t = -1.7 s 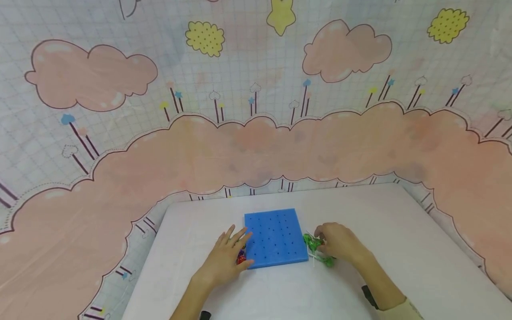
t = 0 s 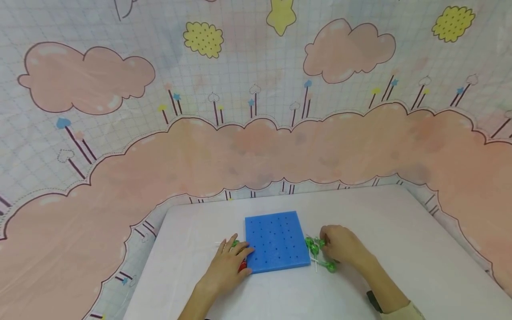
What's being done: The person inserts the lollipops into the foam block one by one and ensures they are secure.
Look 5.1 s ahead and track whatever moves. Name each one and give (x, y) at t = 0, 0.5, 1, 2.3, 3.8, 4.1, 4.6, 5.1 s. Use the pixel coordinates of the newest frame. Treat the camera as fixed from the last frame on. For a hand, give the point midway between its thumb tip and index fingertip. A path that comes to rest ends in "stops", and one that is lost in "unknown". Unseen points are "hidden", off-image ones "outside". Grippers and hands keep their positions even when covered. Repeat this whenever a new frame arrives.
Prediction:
green-wrapped lollipop: (322, 244) (320, 239) (315, 232) (303, 220) (291, 220) stops
right hand: (316, 245) (314, 241) (309, 234) (296, 222) (284, 221) stops

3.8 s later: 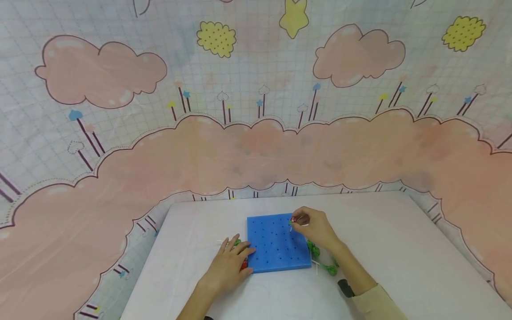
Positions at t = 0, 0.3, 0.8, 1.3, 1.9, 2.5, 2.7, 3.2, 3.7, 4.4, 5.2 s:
right hand: (286, 222) (286, 222) (285, 223) (285, 225) (284, 227) (284, 225) (285, 225) (287, 225) (297, 226) (306, 236) (328, 255)

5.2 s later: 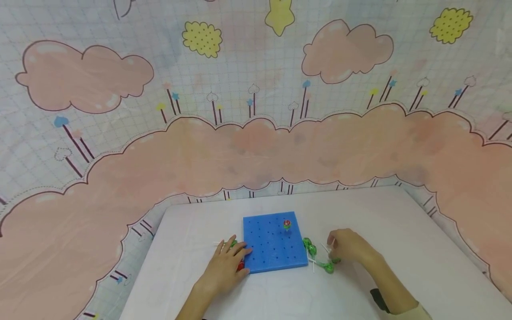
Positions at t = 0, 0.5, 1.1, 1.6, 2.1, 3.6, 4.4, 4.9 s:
green-wrapped lollipop: (335, 259) (333, 256) (333, 257) (333, 255) (334, 251) (322, 227) (310, 222) (302, 222)
right hand: (324, 252) (327, 256) (329, 258) (331, 257) (331, 251) (315, 228) (302, 223) (295, 222)

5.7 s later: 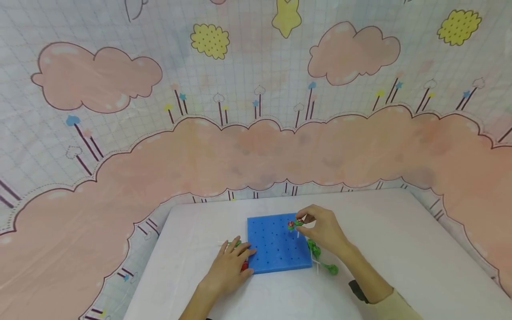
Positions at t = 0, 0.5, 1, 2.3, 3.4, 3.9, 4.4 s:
green-wrapped lollipop: (298, 224) (294, 225) (291, 225) (286, 224) stops
right hand: (291, 223) (286, 224) (282, 224) (278, 223) stops

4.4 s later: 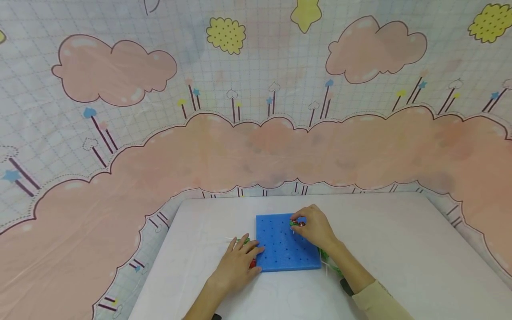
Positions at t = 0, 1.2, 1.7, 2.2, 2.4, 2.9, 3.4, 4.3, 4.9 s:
right hand: (286, 224) (294, 214) (306, 220) (311, 232) (313, 239) (313, 245) (312, 245) (312, 243) (313, 239)

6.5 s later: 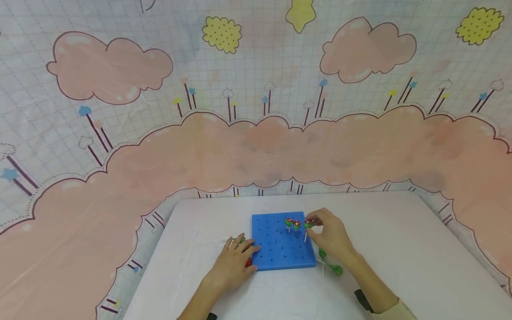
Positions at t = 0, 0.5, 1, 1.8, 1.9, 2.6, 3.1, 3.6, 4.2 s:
right hand: (301, 225) (299, 226) (297, 228) (299, 224) (299, 224) (297, 227) (295, 233) stops

